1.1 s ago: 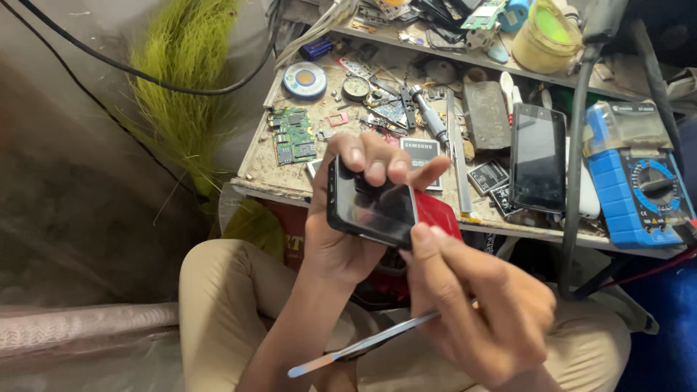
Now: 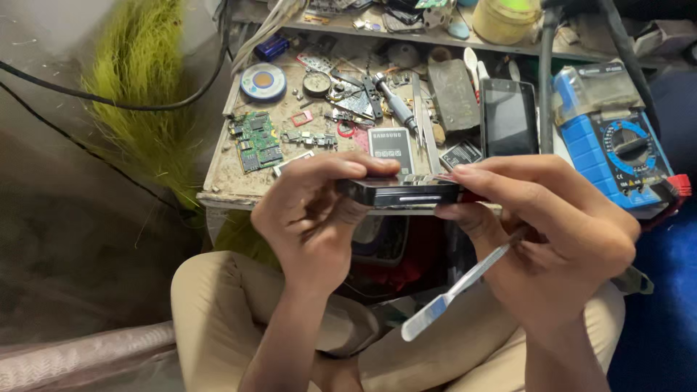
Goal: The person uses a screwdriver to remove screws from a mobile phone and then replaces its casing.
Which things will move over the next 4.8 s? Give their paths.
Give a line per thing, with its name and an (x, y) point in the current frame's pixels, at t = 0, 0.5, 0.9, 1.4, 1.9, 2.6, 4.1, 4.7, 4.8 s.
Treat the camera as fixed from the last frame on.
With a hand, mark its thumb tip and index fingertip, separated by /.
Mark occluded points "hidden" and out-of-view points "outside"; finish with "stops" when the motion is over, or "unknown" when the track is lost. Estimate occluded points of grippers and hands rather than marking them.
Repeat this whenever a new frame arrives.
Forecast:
red and black keypad phone: (419, 191) (433, 172) (413, 181) (418, 189) (431, 163) (430, 157) (437, 203) (435, 204) (433, 214)
flat metal pry tool: (468, 280) (480, 248) (450, 257) (481, 289) (612, 206) (559, 201) (555, 302) (489, 282) (456, 293)
left hand: (373, 189)/(357, 171) (385, 168)/(364, 149) (396, 179)/(400, 157) (402, 187)/(393, 166) (382, 191)/(340, 144) (391, 184)/(368, 165) (427, 198)/(421, 180) (443, 217)/(431, 189) (430, 212)/(441, 189)
right hand: (448, 194)/(467, 166) (473, 163)/(485, 149) (438, 184)/(465, 152) (448, 184)/(472, 163) (480, 165)/(490, 152) (473, 145)/(489, 109) (457, 191)/(481, 180) (465, 185)/(465, 169) (472, 202)/(464, 182)

